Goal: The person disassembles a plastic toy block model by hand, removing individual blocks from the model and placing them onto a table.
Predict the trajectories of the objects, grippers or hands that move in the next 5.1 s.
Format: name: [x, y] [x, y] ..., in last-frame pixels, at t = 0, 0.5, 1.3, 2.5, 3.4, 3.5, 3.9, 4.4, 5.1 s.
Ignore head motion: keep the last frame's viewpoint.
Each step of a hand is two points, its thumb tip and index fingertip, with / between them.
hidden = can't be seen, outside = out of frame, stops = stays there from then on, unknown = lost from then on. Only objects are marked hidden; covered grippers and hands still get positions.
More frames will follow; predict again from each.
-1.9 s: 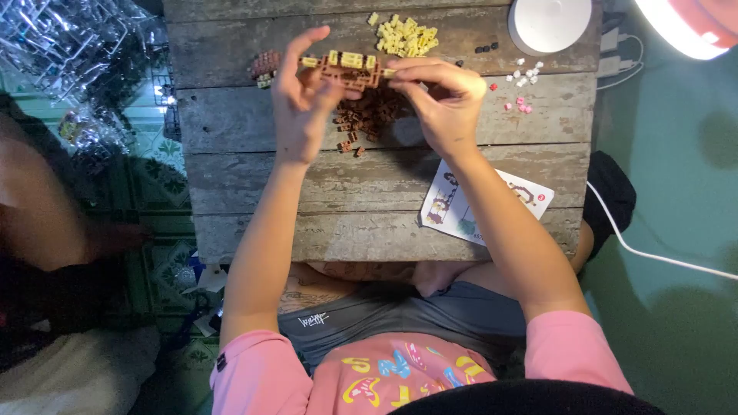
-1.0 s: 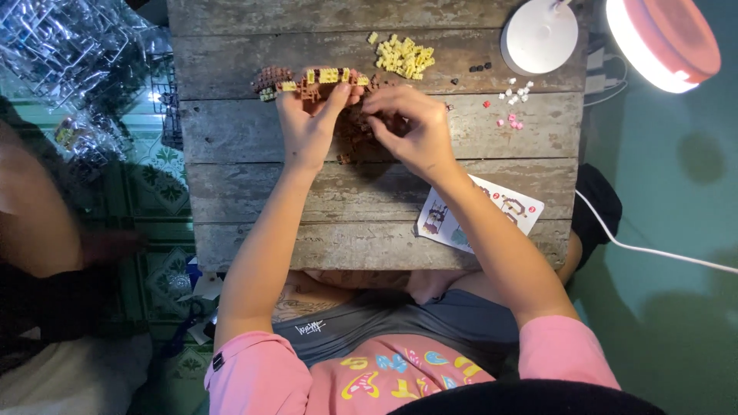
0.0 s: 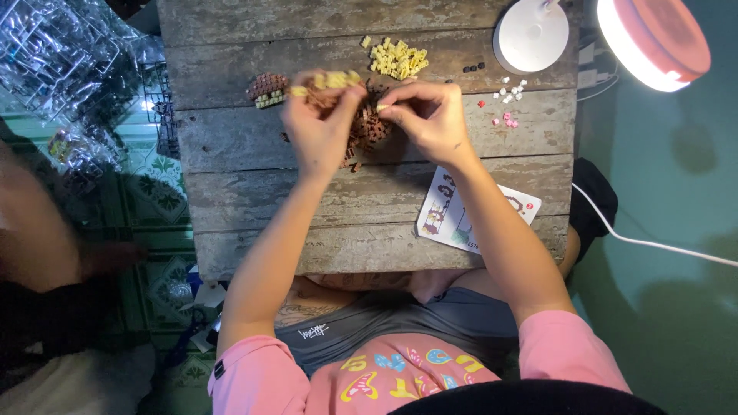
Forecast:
brown and yellow block model: [326, 88] [351, 102] [335, 93] [337, 92] [335, 89] [335, 85] [345, 88] [353, 90] [331, 79]
yellow and dark brown block strip: [334, 80] [358, 108] hidden hidden hidden [342, 90] [354, 84] [361, 84] [335, 72]
small yellow block: [381, 108] [409, 69] hidden hidden hidden hidden hidden hidden hidden
left hand: [359, 86]/[337, 70] [355, 93]/[353, 94] [349, 85]/[345, 74] [352, 86]/[355, 73] [342, 84]/[352, 72] [336, 81]/[345, 81] [351, 87]/[350, 71] [364, 99]/[346, 70] [348, 90]/[323, 55]
right hand: [381, 114]/[382, 104] [404, 77]/[403, 56] [374, 123]/[369, 116] [417, 68]/[417, 53] [387, 108]/[387, 100] [386, 109]/[390, 102] [382, 109]/[378, 101] [379, 110]/[380, 95] [368, 126]/[370, 118]

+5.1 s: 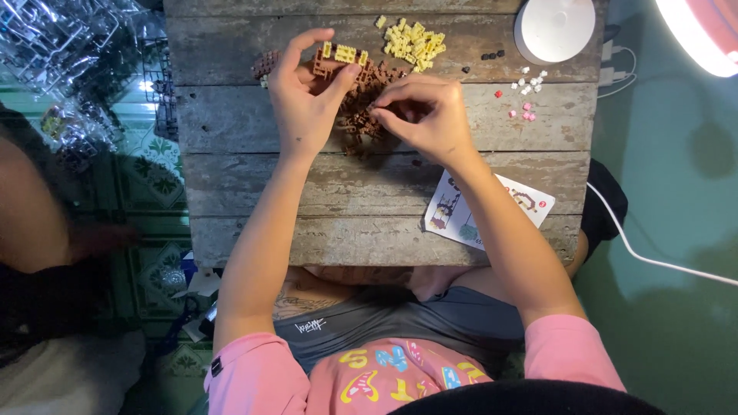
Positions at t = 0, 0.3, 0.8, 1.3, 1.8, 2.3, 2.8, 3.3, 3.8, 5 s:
brown and yellow block model: [340, 62] [351, 77] [355, 81] [368, 80] [357, 81] [330, 64] [367, 81] [355, 79] [355, 67] [355, 72]
yellow and dark brown block strip: [345, 54] [354, 73] [358, 80] [382, 80] [366, 138] [353, 185] [358, 191] stops
left hand: [356, 74]/[332, 35] [361, 81]/[347, 63] [372, 85]/[357, 50] [373, 88]/[371, 69] [368, 82]/[371, 72] [336, 63]/[336, 49] [369, 89]/[368, 72] [361, 79]/[364, 65] [368, 81]/[353, 40] [364, 83]/[340, 61]
right hand: [376, 113]/[378, 104] [378, 91]/[381, 71] [380, 91]/[381, 83] [378, 85]/[377, 69] [402, 69]/[399, 60] [353, 176]/[357, 170] [384, 94]/[381, 88] [376, 108]/[373, 103] [373, 99]/[371, 89] [376, 90]/[377, 84]

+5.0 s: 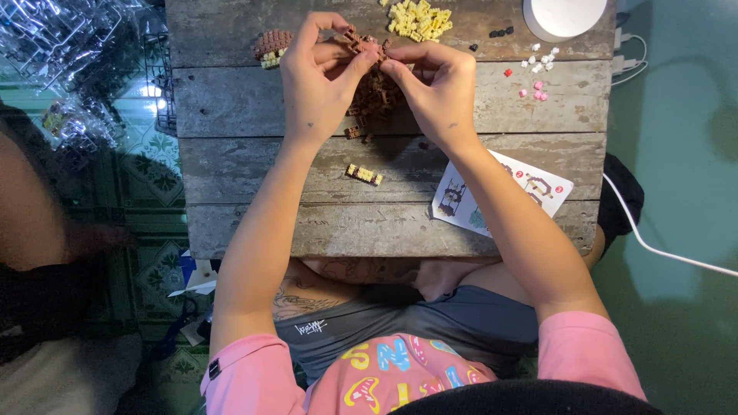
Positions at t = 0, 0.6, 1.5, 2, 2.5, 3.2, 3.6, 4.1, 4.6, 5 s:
brown and yellow block model: [363, 45] [367, 43] [378, 50] [379, 49] [354, 40] [349, 48] [369, 49] [361, 45] [375, 58] [375, 63]
left hand: [373, 57]/[348, 30] [376, 52]/[363, 30] [383, 62]/[386, 39] [380, 61]/[380, 45] [363, 44]/[366, 17] [361, 48]/[365, 26] [372, 57]/[372, 20] [366, 51]/[360, 29] [381, 67]/[377, 49] [380, 67]/[375, 57]
right hand: [385, 66]/[386, 59] [384, 69]/[384, 54] [393, 53]/[395, 35] [393, 58]/[394, 55] [384, 71]/[383, 44] [372, 90]/[367, 82] [385, 60]/[385, 37] [385, 82]/[376, 69] [387, 62]/[383, 53] [389, 65]/[386, 58]

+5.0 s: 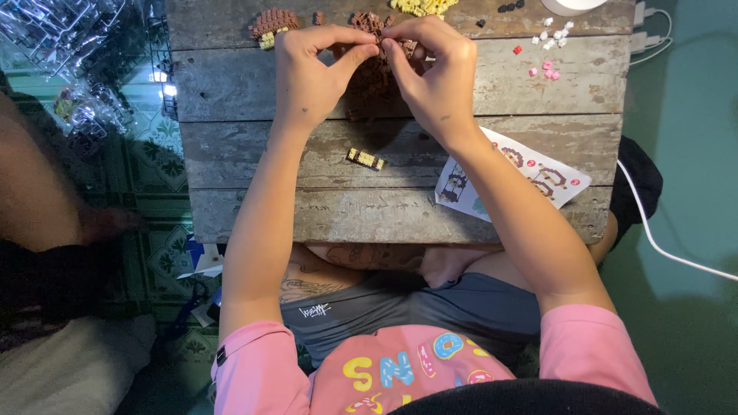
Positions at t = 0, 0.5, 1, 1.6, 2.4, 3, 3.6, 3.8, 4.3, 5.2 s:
yellow and dark brown block strip: [366, 159] [366, 159] [366, 159] [378, 136] [389, 15] [392, 22] [372, 12] [382, 15] [389, 32] outside
left hand: [379, 49]/[374, 38] [385, 63]/[383, 52] [370, 54]/[367, 45] [371, 147]/[380, 131] [397, 25]/outside [387, 27]/[398, 0] [379, 16]/outside [383, 23]/outside [390, 39]/[397, 2] [355, 6]/outside
right hand: [389, 47]/[385, 38] [396, 39]/[391, 32] [396, 49]/[392, 36] [409, 43]/[400, 38] [405, 33]/[407, 28] [414, 28]/[412, 6] [437, 3]/outside [426, 5]/outside [403, 35]/[405, 26] [387, 46]/[396, 45]

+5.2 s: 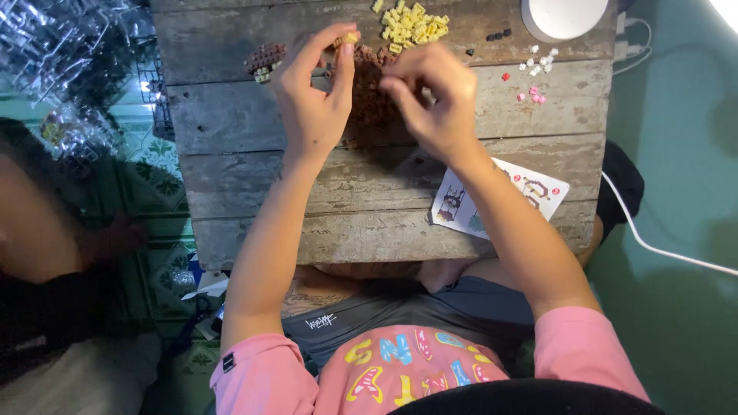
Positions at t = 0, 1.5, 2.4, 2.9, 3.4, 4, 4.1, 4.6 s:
paper instruction sheet: [498, 199] [502, 195] [469, 215] [473, 215] [473, 215] [473, 214] [473, 215] [466, 197]
bunch of small dark brown blocks: hidden [459, 86] [459, 86] [456, 90] [458, 109] hidden hidden hidden
left hand: [348, 47]/[352, 28] [473, 229]/[487, 213] [439, 240]/[448, 223] [437, 243]/[450, 224] [436, 242]/[448, 228] [437, 240]/[448, 227] [438, 239]/[448, 224] [435, 227]/[442, 217]
right hand: [380, 80]/[389, 80] [500, 8]/[496, 3] [454, 120]/[457, 100] [438, 127]/[442, 94] [438, 129]/[442, 98] [464, 149]/[453, 138] [478, 153]/[467, 143] [552, 141]/[551, 133]

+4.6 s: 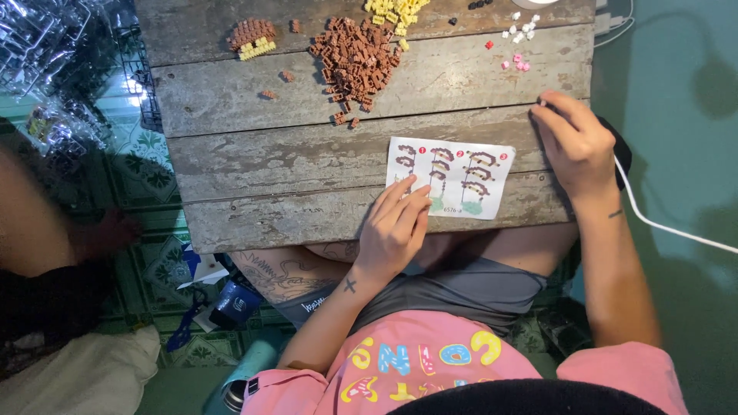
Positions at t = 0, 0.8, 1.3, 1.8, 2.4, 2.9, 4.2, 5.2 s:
yellow and dark brown block strip: hidden hidden [388, 122] [370, 35] [368, 23] [349, 16] [358, 26] outside
paper instruction sheet: [449, 178] [453, 175] [471, 187] stops
left hand: [421, 210]/[427, 200] [446, 219]/[454, 183] [386, 129]/[386, 108] [365, 49]/[364, 25] [360, 41]/[371, 11] [344, 23]/outside [351, 36]/[357, 17] outside
right hand: [540, 115]/[539, 107] [454, 65]/[444, 61] [428, 21]/[419, 15] [378, 44]/[375, 30] [370, 36]/[373, 34] [355, 63]/[358, 58] [365, 32]/[369, 33] [348, 71]/[351, 59]

